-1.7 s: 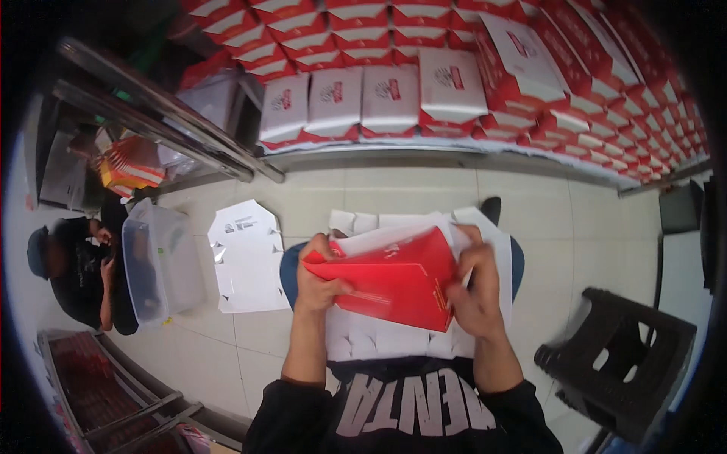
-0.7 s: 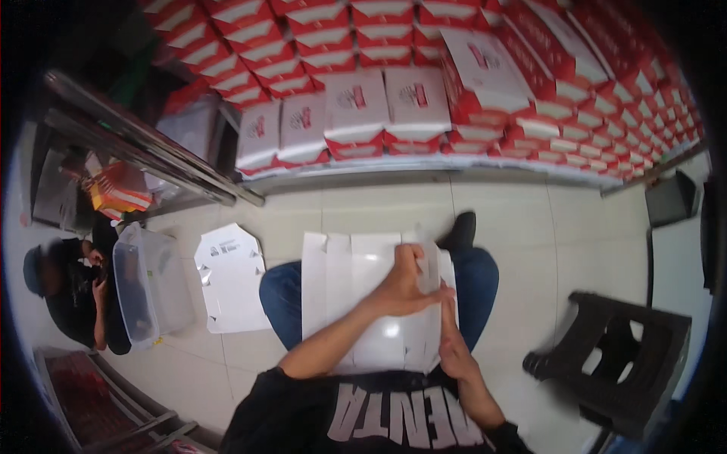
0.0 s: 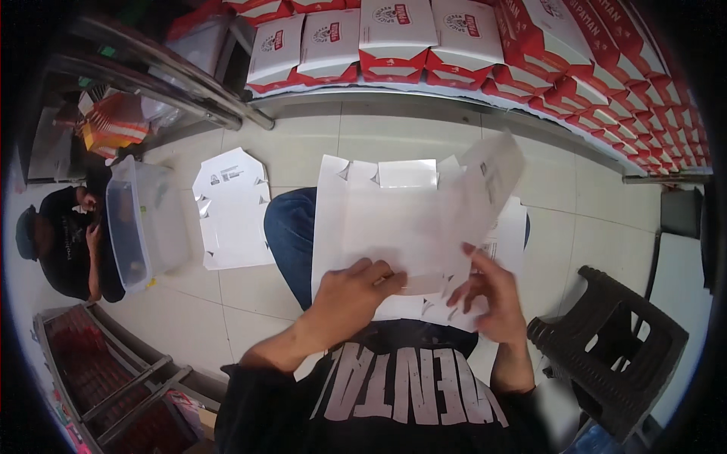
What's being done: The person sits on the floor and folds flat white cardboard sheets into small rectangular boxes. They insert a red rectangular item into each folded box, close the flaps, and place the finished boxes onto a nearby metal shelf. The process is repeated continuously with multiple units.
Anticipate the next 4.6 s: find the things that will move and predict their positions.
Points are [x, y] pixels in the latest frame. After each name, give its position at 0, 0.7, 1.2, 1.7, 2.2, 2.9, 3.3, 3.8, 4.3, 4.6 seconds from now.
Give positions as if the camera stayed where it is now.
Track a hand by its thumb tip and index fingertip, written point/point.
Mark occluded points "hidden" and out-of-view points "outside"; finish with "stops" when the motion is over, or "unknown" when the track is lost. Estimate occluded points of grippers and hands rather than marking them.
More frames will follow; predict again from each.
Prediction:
red and white cardboard box: [409, 221] [393, 232] [390, 234] [385, 238] [413, 192] [400, 192] [372, 189] [380, 214] [389, 213] [390, 217]
left hand: [377, 295]/[398, 277] [403, 275]/[405, 274] [404, 273]/[400, 277] [404, 286]/[404, 279] [372, 298]/[365, 283] [355, 265]/[303, 194] [351, 263]/[365, 253] [396, 259]/[393, 257] [337, 279]/[351, 266] [368, 270]/[379, 262]
right hand: [470, 302]/[468, 265] [427, 273]/[422, 251] [428, 273]/[424, 255] [424, 278]/[432, 237] [447, 245]/[456, 218] [443, 261]/[440, 223] [434, 271]/[418, 255] [431, 275]/[427, 268] [414, 266]/[434, 265] [397, 278]/[419, 278]

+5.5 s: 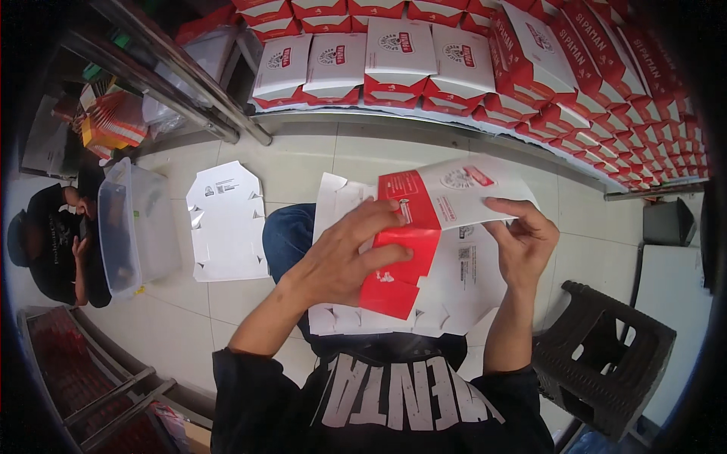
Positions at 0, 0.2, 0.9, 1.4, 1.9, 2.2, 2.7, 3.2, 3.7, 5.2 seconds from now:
red and white cardboard box: [432, 221] [439, 217] [441, 199] [383, 203] [400, 221] [406, 228] [393, 232] [380, 225] [303, 61] [331, 65]
red and white cardboard box: [449, 289] [449, 289] [449, 289] [449, 289] [449, 289] [449, 289] [449, 289] [449, 289] [449, 289] [412, 247]
left hand: [390, 282]/[406, 253] [398, 254]/[406, 220] [425, 244]/[406, 182] [377, 232]/[325, 188] [373, 247]/[328, 198] [374, 226]/[356, 211] [376, 231]/[351, 214] [357, 243]/[324, 212] [301, 100]/[309, 68] [452, 281]/[445, 270]
right hand: [477, 224]/[488, 198] [454, 244]/[475, 221] [375, 281]/[422, 211] [456, 243]/[459, 183] [453, 230]/[468, 202] [433, 243]/[460, 212] [491, 230]/[467, 222] [429, 231]/[443, 194] [490, 259]/[506, 264] [456, 306]/[495, 259]

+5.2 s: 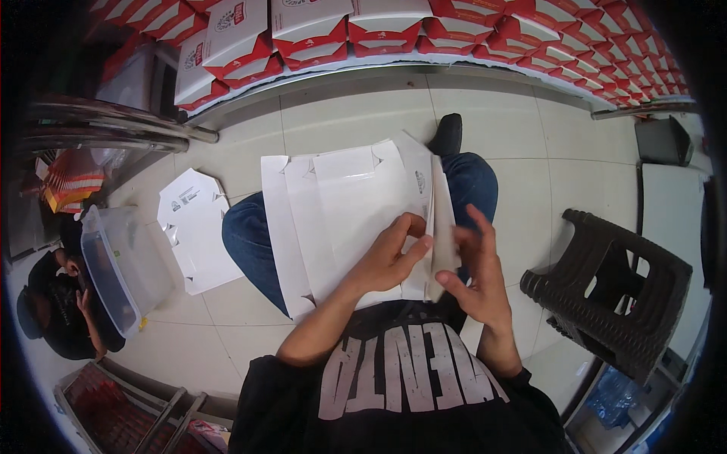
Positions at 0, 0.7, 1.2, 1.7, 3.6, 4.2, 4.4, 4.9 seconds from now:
red and white cardboard box: [358, 221] [367, 201] [364, 160] [373, 173] [385, 153] [346, 167] [331, 166] [334, 190]
left hand: [430, 240]/[421, 228] [407, 267]/[407, 245] [353, 227]/[343, 172] [342, 227]/[346, 223] [344, 247]/[340, 250] [350, 205]/[344, 207] [366, 218]/[356, 223] [302, 244]/[291, 225]
right hand: [436, 271]/[474, 208] [437, 263]/[448, 248] [423, 237]/[419, 214] [435, 225]/[424, 208] [424, 200]/[448, 174] [383, 227]/[386, 185] [393, 207]/[385, 177] [448, 184]/[438, 163]

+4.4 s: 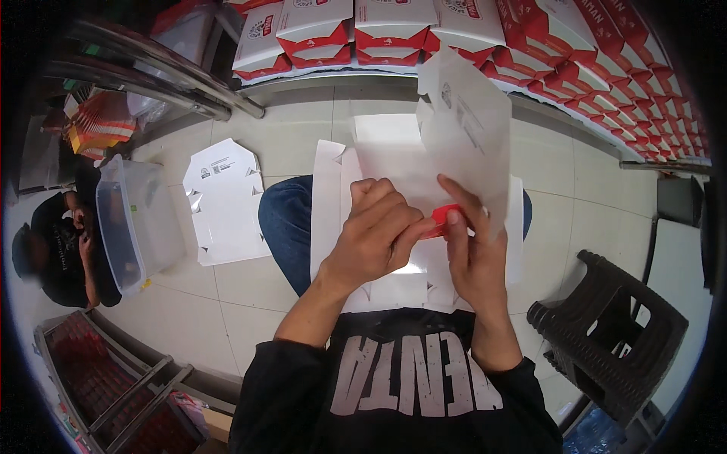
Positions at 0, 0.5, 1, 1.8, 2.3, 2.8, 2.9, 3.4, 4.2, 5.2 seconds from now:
red and white cardboard box: [426, 165] [415, 187] [377, 189] [360, 190] [368, 192] [415, 181] [402, 192] [411, 196] [419, 191] [402, 183]
left hand: [425, 221]/[415, 224] [358, 234]/[353, 213] [371, 247]/[374, 243] [389, 251]/[385, 245] [344, 241]/[342, 236] [409, 243]/[401, 202] [414, 233]/[400, 193] [414, 236]/[401, 193] [377, 262]/[389, 230] [354, 215]/[312, 146]
right hand: [450, 216]/[448, 186] [497, 205]/[491, 184] [444, 284]/[437, 273] [417, 255]/[411, 244] [399, 256]/[410, 251] [448, 232]/[439, 237] [435, 225]/[427, 228] [418, 227]/[411, 225] [492, 213]/[491, 154] [455, 192]/[500, 122]

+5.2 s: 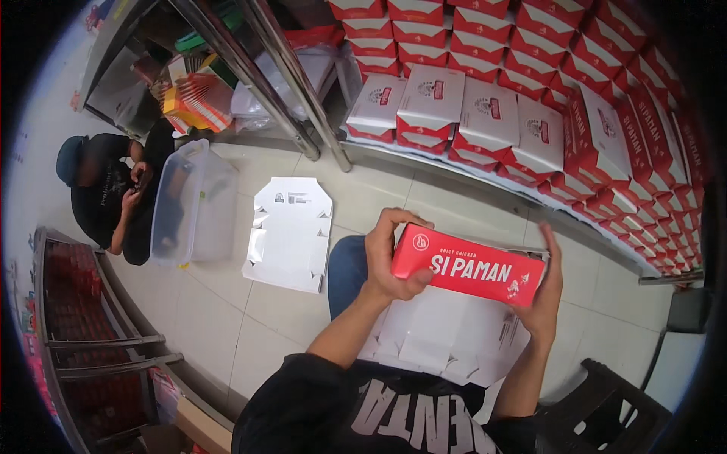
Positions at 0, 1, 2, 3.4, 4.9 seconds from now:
red and white cardboard box: [468, 264] [391, 128] [390, 108] stops
red and white cardboard box: [443, 335] [443, 335] [442, 298] [441, 302] [445, 289]
left hand: [435, 277]/[414, 218] [374, 176]/[353, 139] [477, 314]/[475, 324] [473, 322]/[472, 333] [442, 326]/[440, 326]
right hand: [501, 280]/[544, 234] [553, 292]/[569, 286] [462, 366]/[483, 355] [506, 338]/[524, 321] [471, 329]/[473, 326]

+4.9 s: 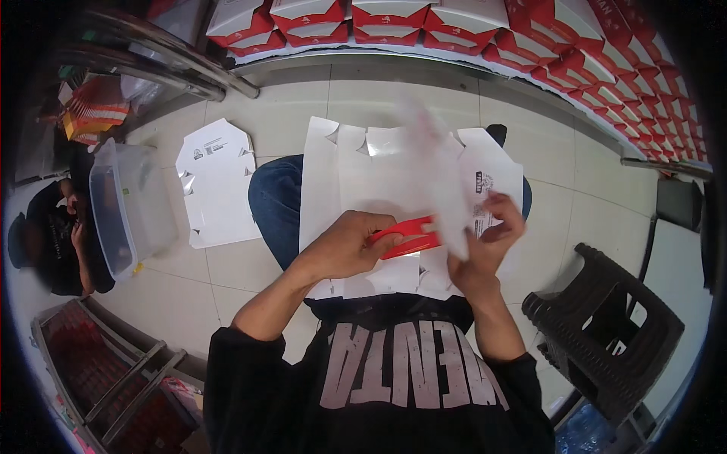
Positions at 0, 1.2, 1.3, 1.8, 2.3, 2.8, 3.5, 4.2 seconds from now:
red and white cardboard box: [392, 193] [392, 162] [374, 159] [360, 174] [371, 166] [379, 164] [434, 143] [432, 138]
left hand: [396, 241]/[396, 240] [339, 226]/[341, 205] [349, 234]/[355, 220] [377, 233]/[378, 233] [348, 234]/[352, 223] [370, 226]/[375, 213] [388, 237]/[399, 212] [415, 212]/[401, 170]
right hand: [435, 237]/[435, 234] [494, 186]/[505, 149] [466, 208]/[468, 177] [416, 256]/[408, 242] [417, 225]/[432, 219] [402, 223]/[411, 216] [490, 181]/[508, 132] [444, 203]/[460, 187]

